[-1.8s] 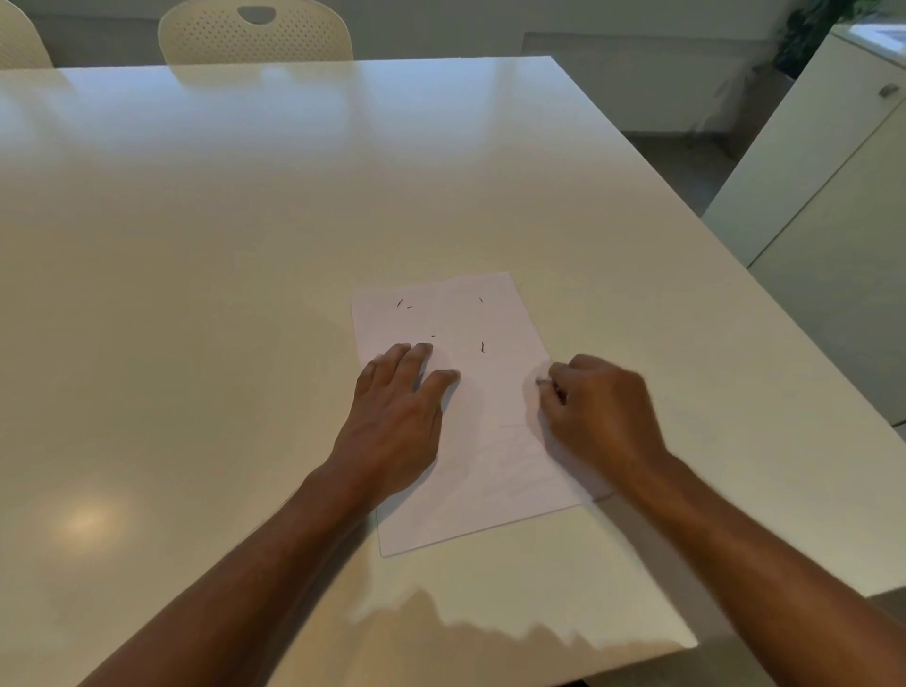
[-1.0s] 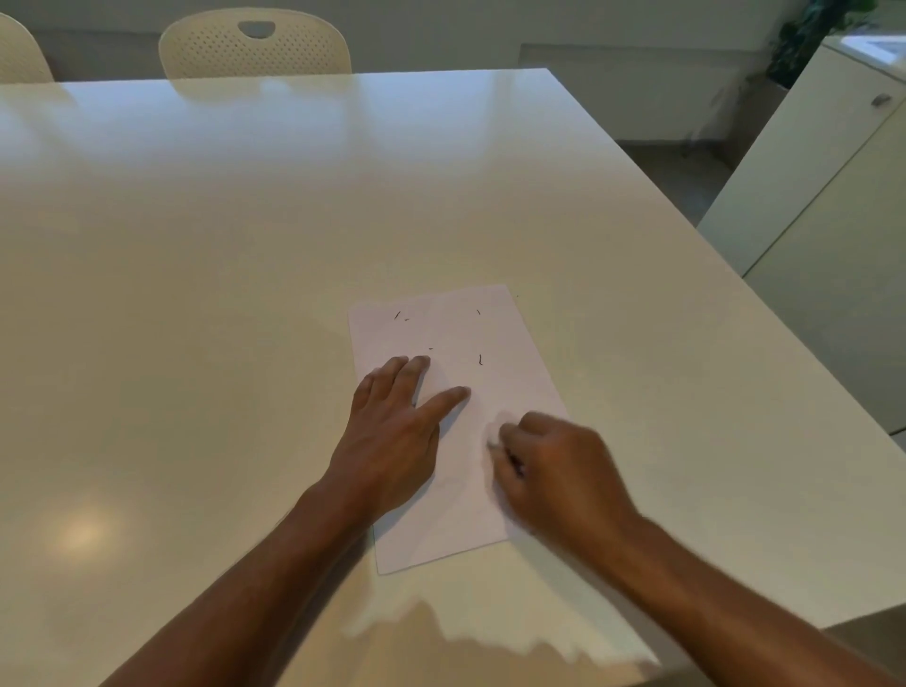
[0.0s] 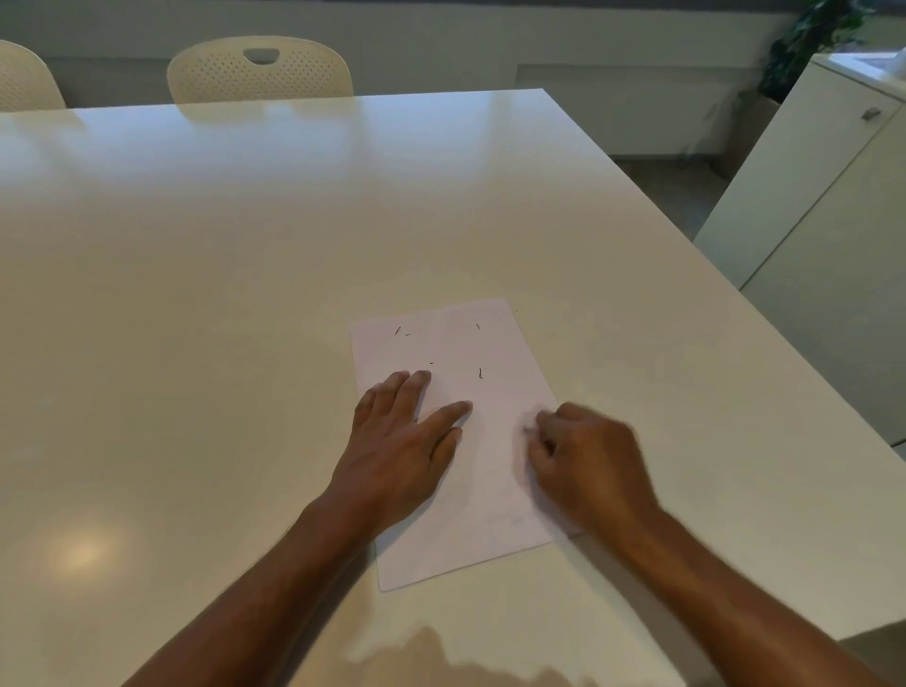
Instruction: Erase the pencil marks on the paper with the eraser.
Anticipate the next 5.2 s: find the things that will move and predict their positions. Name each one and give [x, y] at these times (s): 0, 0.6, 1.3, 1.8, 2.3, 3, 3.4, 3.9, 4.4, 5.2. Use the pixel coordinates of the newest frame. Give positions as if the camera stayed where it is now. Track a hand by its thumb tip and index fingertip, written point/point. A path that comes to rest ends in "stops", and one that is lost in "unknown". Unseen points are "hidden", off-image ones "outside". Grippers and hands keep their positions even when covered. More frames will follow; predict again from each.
small white eraser: [532, 424] [550, 416] [559, 421] [499, 475] [558, 432] [529, 443] [528, 444] [424, 509] [474, 459] [400, 507]
left hand: [450, 427]/[460, 404] [450, 429]/[460, 405] [450, 430]/[459, 406] [450, 429]/[459, 404] [449, 430]/[460, 407] [448, 432]/[453, 407] [420, 507]/[419, 427] [406, 555]/[404, 432] stops
right hand: [537, 436]/[549, 449] [559, 424]/[567, 436] [567, 430]/[576, 442] [510, 493]/[525, 506] [564, 442]/[572, 449] [536, 455]/[532, 449] [535, 452]/[529, 456] [428, 521]/[438, 541] [476, 465]/[489, 483] [403, 516]/[418, 536]

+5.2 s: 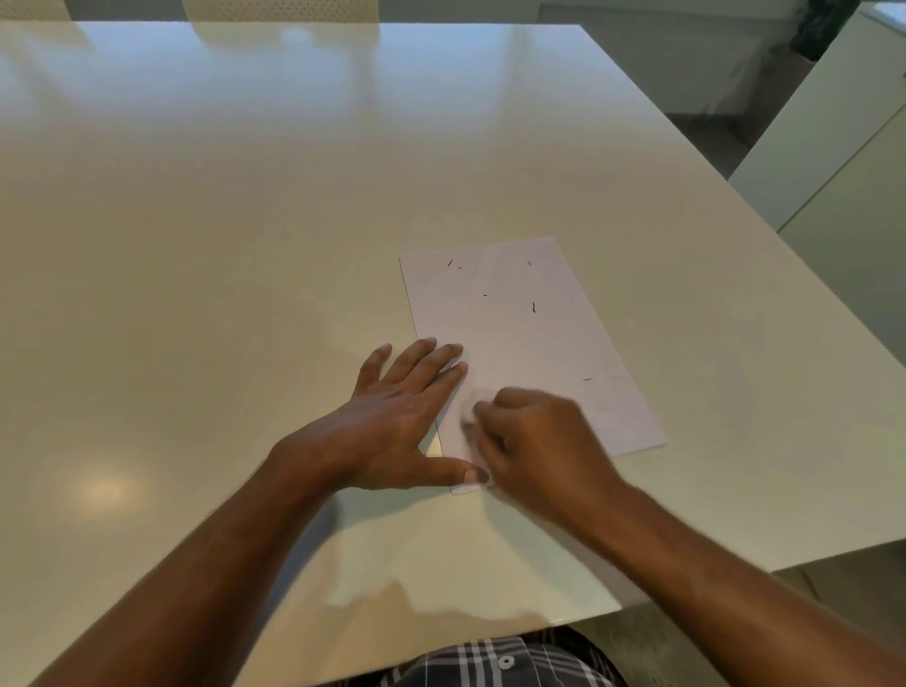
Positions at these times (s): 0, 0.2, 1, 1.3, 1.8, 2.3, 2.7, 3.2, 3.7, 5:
small white eraser: [471, 418] [506, 371] [486, 374] [527, 362] [486, 433] [558, 369] [549, 383] [498, 447] [571, 378] [485, 436]
right hand: [475, 425]/[488, 445] [507, 372]/[515, 388] [489, 375]/[500, 397] [534, 364]/[546, 387] [495, 446]/[510, 464] [564, 374]/[574, 393] [556, 394]/[567, 410] [509, 464]/[522, 480] [577, 387]/[586, 401] [497, 460]/[504, 467]

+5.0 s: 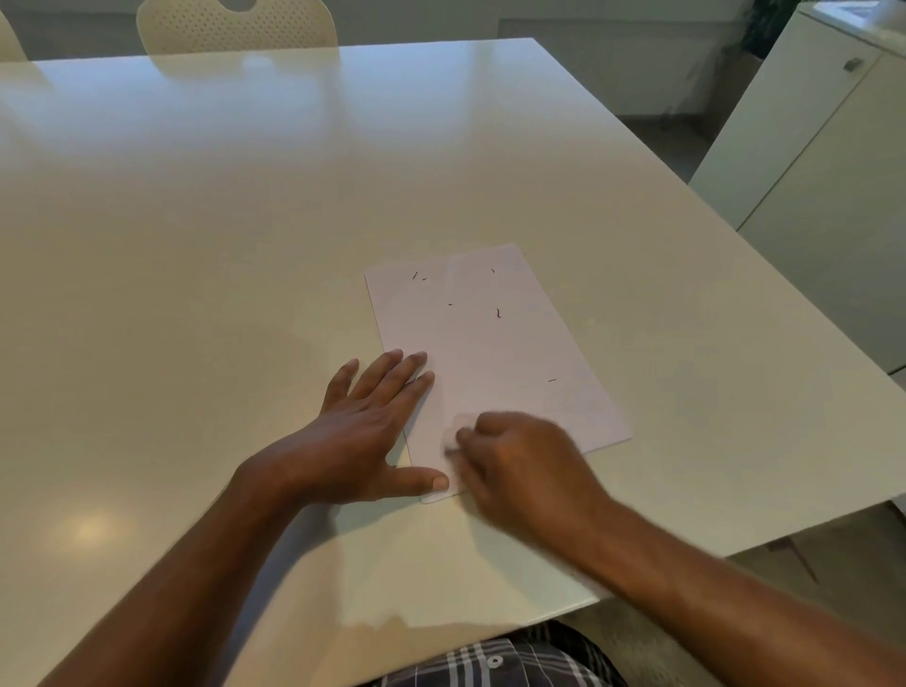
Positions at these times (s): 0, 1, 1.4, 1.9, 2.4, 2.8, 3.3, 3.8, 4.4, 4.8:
small white eraser: [453, 442] [489, 430] [541, 388] [542, 388] [542, 419] [516, 439] [465, 474] [567, 382] [517, 422] [539, 393]
left hand: [443, 477]/[431, 367] [444, 475]/[432, 366] [442, 479]/[431, 365] [470, 375]/[475, 339] [469, 375]/[479, 338] [467, 374]/[478, 335] [467, 374]/[480, 335] [465, 376]/[491, 348] stops
right hand: [466, 464]/[474, 471] [498, 452]/[511, 462] [547, 392]/[539, 394] [545, 391]/[538, 397] [547, 424]/[555, 443] [524, 451]/[535, 471] [475, 493]/[484, 505] [574, 390]/[581, 403] [528, 438]/[542, 454] [546, 405]/[560, 423]

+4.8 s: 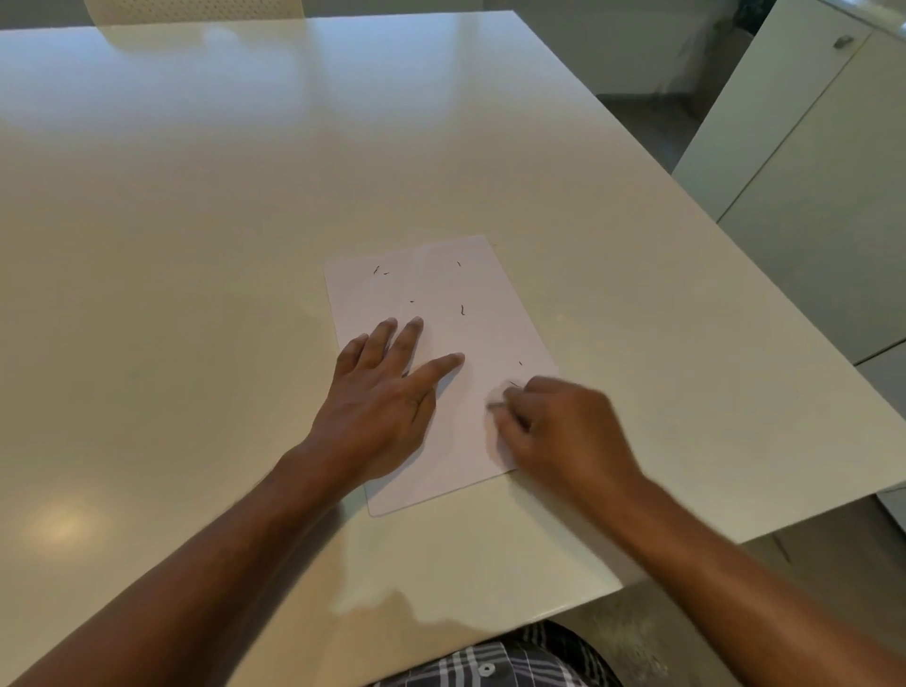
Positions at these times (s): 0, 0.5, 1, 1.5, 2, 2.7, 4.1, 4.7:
small white eraser: [498, 398] [535, 358] [460, 423] [479, 376] [501, 350] [528, 389] [567, 408] [529, 427]
left hand: [425, 381]/[454, 349] [426, 383]/[454, 349] [426, 382]/[454, 350] [426, 382]/[454, 351] [425, 382]/[455, 350] [425, 376]/[458, 343] [451, 390]/[484, 361] [460, 389]/[484, 362]
right hand: [506, 411]/[520, 429] [544, 363]/[550, 378] [466, 438]/[480, 457] [485, 385]/[497, 402] [510, 368]/[520, 378] [528, 392]/[519, 398] [574, 415]/[570, 424] [533, 441]/[534, 445]

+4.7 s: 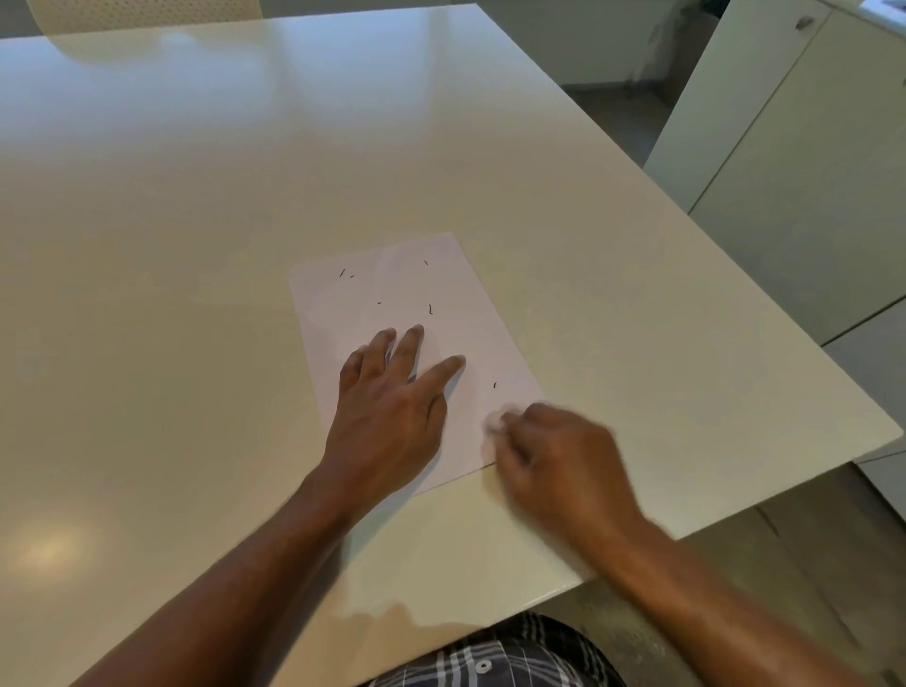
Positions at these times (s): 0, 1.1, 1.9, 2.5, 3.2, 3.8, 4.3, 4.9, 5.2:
small white eraser: [497, 422] [555, 326] [491, 388] [503, 368] [504, 391] [551, 371] [507, 436] [528, 402] [530, 362]
left hand: [428, 389]/[452, 360] [467, 412]/[462, 354] [488, 419]/[470, 345] [486, 419]/[469, 344] [483, 419]/[469, 345] [481, 417]/[470, 345] [481, 417]/[468, 344] stops
right hand: [501, 436]/[503, 440] [558, 327]/[559, 345] [497, 401]/[496, 407] [508, 377]/[513, 390] [510, 400]/[515, 415] [557, 377]/[561, 392] [508, 446]/[511, 448] [534, 412]/[534, 413] [538, 369]/[529, 370]

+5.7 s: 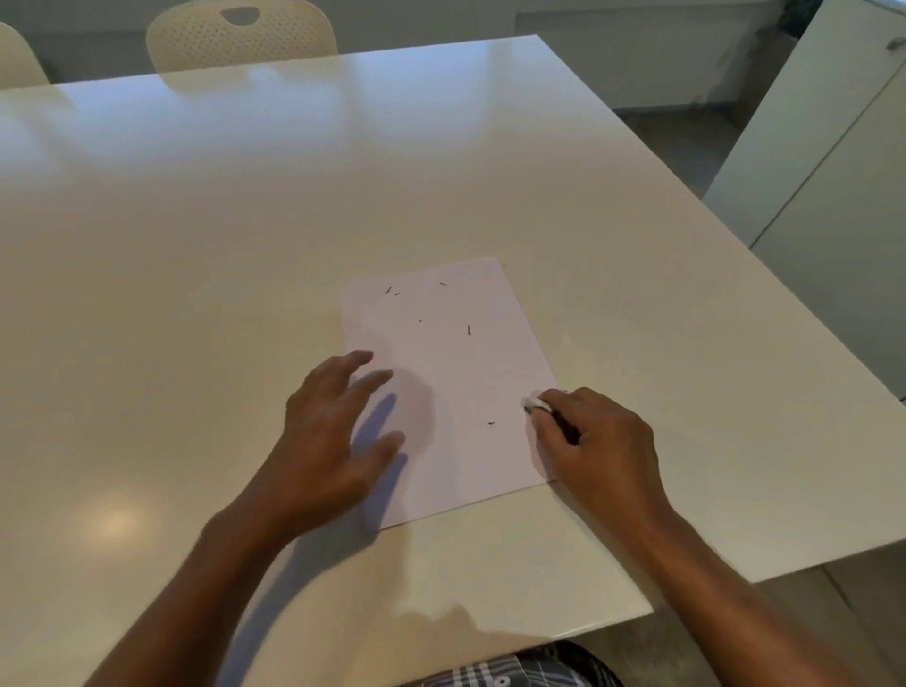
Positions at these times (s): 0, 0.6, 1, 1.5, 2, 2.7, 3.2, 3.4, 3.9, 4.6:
small white eraser: [535, 404] [514, 386] [507, 357] [434, 411] [502, 361] [476, 445] [548, 406] [526, 439] [589, 352] [621, 339]
left hand: [398, 430]/[389, 369] [403, 492]/[380, 390] [402, 492]/[378, 390] [403, 490]/[377, 389] [404, 489]/[378, 389] [406, 493]/[379, 390] [409, 493]/[379, 393] [411, 492]/[380, 392] [459, 455]/[416, 354] [600, 323]/[613, 322]
right hand: [540, 408]/[534, 410] [518, 393]/[523, 403] [514, 364]/[526, 381] [447, 426]/[461, 440] [509, 369]/[518, 382] [483, 466]/[488, 474] [556, 414]/[558, 424] [532, 454]/[529, 454] [597, 362]/[583, 361] [628, 349]/[614, 348]

